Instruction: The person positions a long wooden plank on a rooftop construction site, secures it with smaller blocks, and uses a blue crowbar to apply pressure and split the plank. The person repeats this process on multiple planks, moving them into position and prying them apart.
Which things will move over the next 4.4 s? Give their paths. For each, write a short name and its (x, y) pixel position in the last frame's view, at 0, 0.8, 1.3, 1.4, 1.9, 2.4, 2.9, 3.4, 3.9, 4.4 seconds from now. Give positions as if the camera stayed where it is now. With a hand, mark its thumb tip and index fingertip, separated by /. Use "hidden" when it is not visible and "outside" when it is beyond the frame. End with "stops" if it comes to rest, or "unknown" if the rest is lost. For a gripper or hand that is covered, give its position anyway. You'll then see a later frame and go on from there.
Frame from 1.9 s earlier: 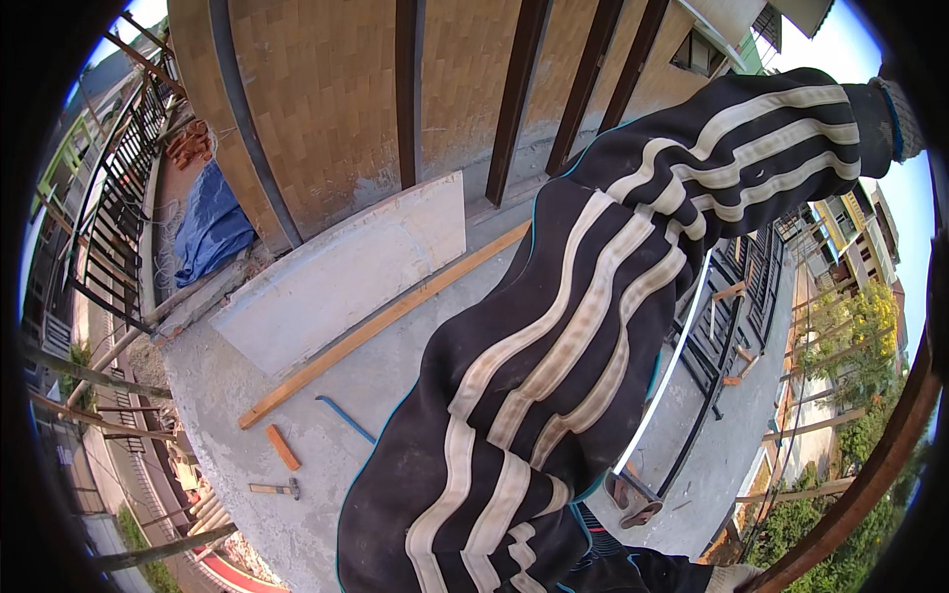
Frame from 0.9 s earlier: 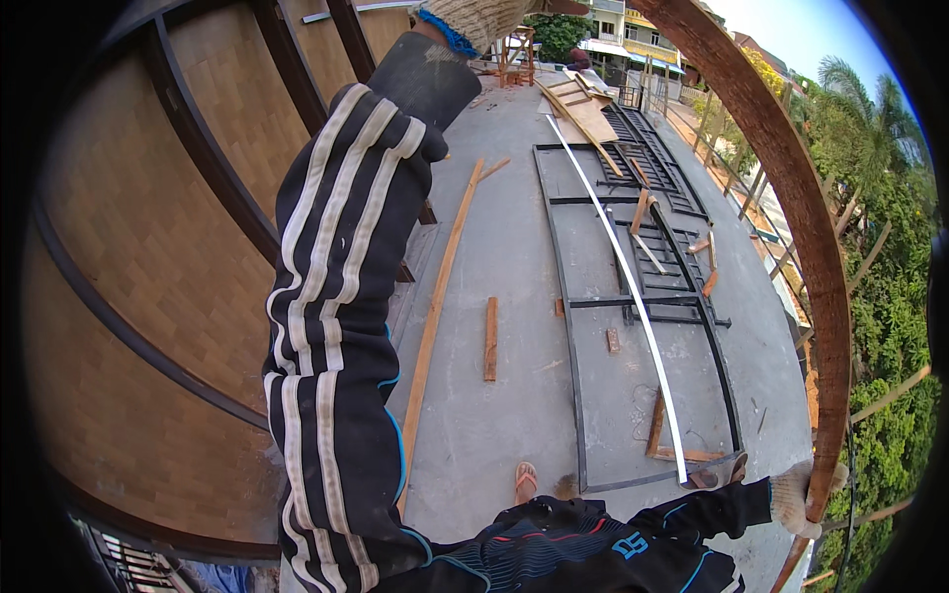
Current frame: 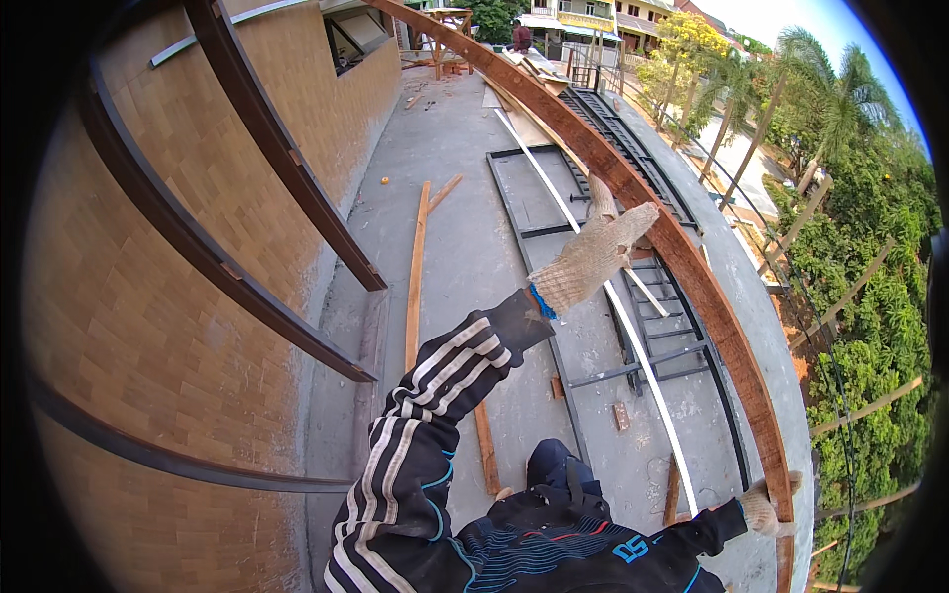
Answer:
long reddish-brown plank: (660, 230) (511, 172) (487, 149) (487, 143) (492, 113) (467, 102) (468, 94) (462, 105) (456, 122) (476, 272)
left hand: (647, 226)/(609, 163) (527, 196)/(530, 205) (518, 179)/(517, 195) (515, 170)/(511, 186) (506, 121)/(505, 130) (476, 107)/(472, 115) (467, 100)/(467, 103) (469, 104)/(460, 111) (442, 108)/(440, 112) (400, 97)/(398, 100)
right hand: (798, 528)/(793, 491) (640, 327)/(625, 336) (586, 227)/(577, 241) (579, 217)/(570, 231) (554, 165)/(548, 178) (509, 139)/(505, 149) (493, 128)/(489, 134) (473, 116)/(469, 122) (462, 128)/(460, 132) (460, 120)/(458, 123)

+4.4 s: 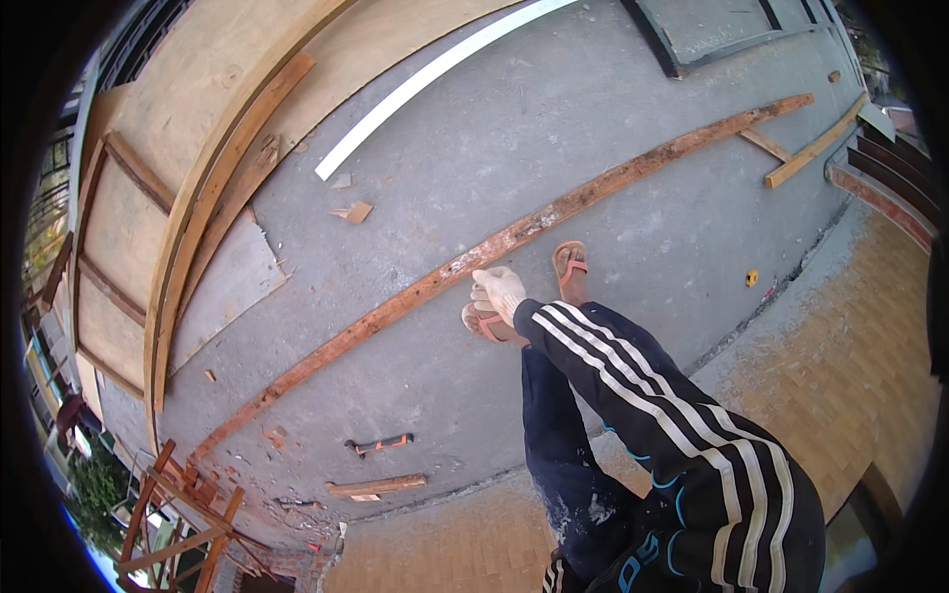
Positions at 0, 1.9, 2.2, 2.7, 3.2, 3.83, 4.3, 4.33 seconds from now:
left hand: (545, 506)/(547, 502) (849, 83)/(841, 77) (819, 55)/(811, 52) (827, 26)/(824, 26) unknown
right hand: (476, 274)/(481, 275) (833, 243)/(826, 246) (868, 167)/(863, 170) (867, 131)/(864, 134) (867, 117)/(865, 120) (868, 91)/(865, 92) (874, 93)/(871, 94) (876, 93)/(873, 94)

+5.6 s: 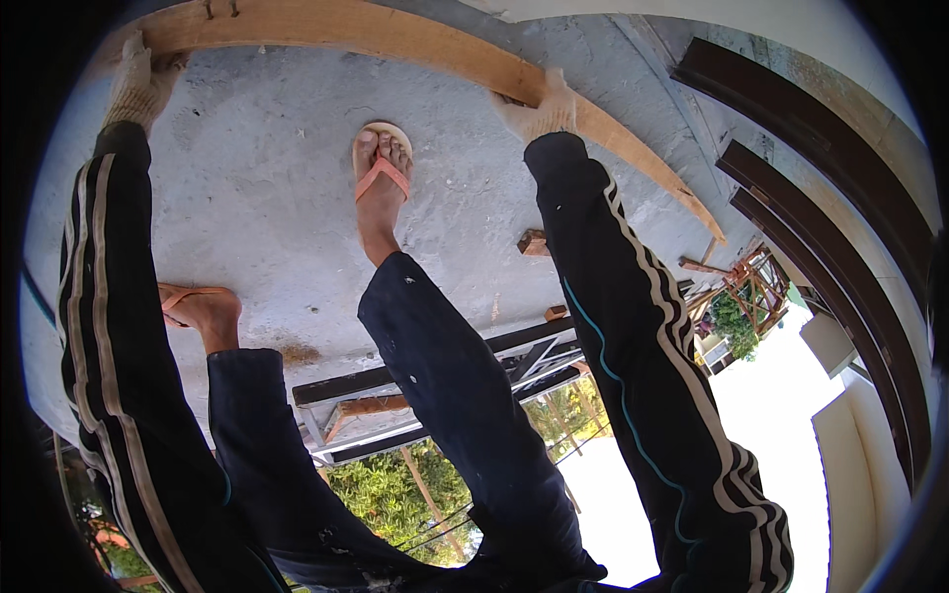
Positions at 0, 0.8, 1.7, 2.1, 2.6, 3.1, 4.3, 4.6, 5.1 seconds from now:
long light wooden plank: (460, 53) (500, 157) (341, 3) (341, 3) (341, 3) (202, 14) (152, 360) (196, 133) (296, 111)
left hand: (138, 32)/(151, 35) (263, 130)/(265, 125) (274, 87)/(267, 89) (89, 359)/(93, 351) unknown
right hand: (563, 68)/(527, 70) (597, 187)/(577, 183) (372, 204)/(379, 183) (293, 349)/(325, 305) unknown

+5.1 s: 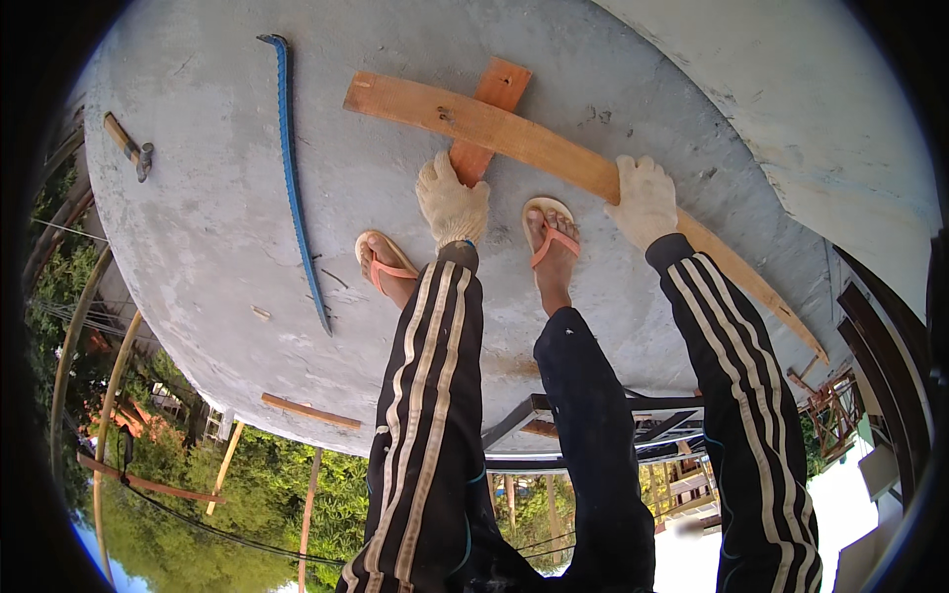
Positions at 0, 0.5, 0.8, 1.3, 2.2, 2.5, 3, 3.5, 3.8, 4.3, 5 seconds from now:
long light wooden plank: (593, 173) (658, 192) stops
longer brown wooden block: (744, 342) (744, 342) (744, 342) (744, 342) (744, 342) (728, 337) (737, 388) (583, 174) (528, 105) (550, 108) (562, 127)
left hand: (479, 186)/(442, 153) (447, 276)/(417, 247) (385, 397)/(371, 378) (305, 414)/(299, 390) (548, 489)/(491, 483) (599, 481)/(553, 484) (581, 464)/(532, 461) (541, 387)/(502, 359) (518, 236)/(471, 205) (504, 227)/(461, 193) (305, 204)/(289, 211)
right hand: (615, 200)/(625, 172) (616, 274)/(628, 245) (608, 404)/(620, 389) (531, 512)/(540, 497) (714, 351)/(701, 359) (715, 316)/(699, 327) (723, 403)/(714, 405) (535, 325)/(577, 289) (487, 252)/(503, 230) (631, 340)/(640, 314) (601, 315)/(610, 305)

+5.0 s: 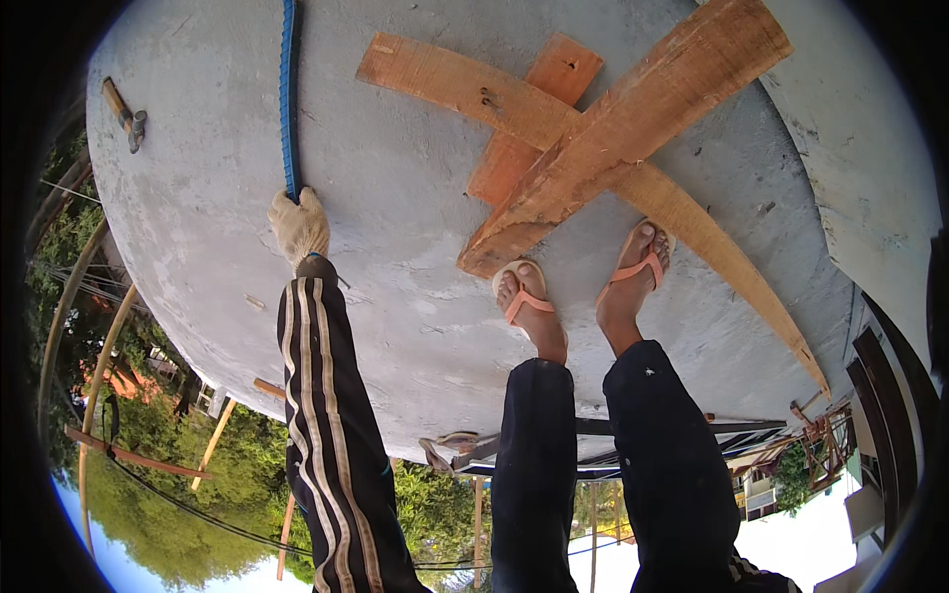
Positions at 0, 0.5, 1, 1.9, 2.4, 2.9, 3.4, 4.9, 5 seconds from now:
longer brown wooden block: (623, 133) (623, 133) (623, 133) (597, 132) (585, 158) (583, 160) (593, 148) (606, 136) (606, 136)
blue crowbar: (291, 148) (312, 192) hidden (794, 347) (774, 369) (786, 377) (737, 316) (686, 318) (682, 313)
left hand: (307, 189)/(290, 195) (328, 212)/(339, 223) unknown
right hand: (630, 347)/(640, 336) (718, 427)/(727, 410) outside (812, 540)/(828, 499) (798, 533)/(811, 482) (805, 550)/(822, 495) (789, 482)/(815, 420) (753, 514)/(763, 495) (754, 508)/(763, 490)

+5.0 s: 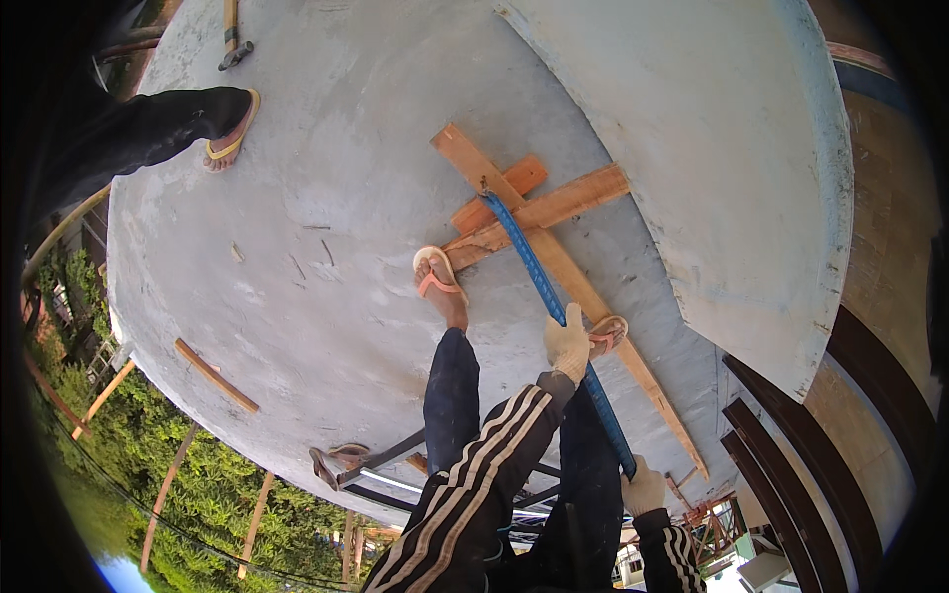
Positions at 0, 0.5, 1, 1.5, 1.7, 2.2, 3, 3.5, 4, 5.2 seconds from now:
blue crowbar: (560, 317) (557, 313) (557, 312) (555, 315) (550, 315) (542, 318) (547, 301) (527, 302) (527, 354) (565, 316)
left hand: (574, 306)/(574, 321) (567, 297)/(568, 309) (565, 295)/(567, 308) (564, 297)/(565, 309) (560, 296)/(561, 306) (551, 300)/(553, 311) (563, 290)/(563, 297) (576, 319)/(574, 327) (420, 287)/(430, 276) (569, 335)/(576, 334)
right hand: (625, 476)/(630, 462) (633, 449)/(634, 434) (627, 446)/(631, 432) (628, 441)/(629, 430) (614, 433)/(617, 425) (607, 435)/(610, 426) (625, 399)/(626, 393) (587, 366)/(593, 363) (600, 420)/(612, 420) (580, 394)/(593, 398)

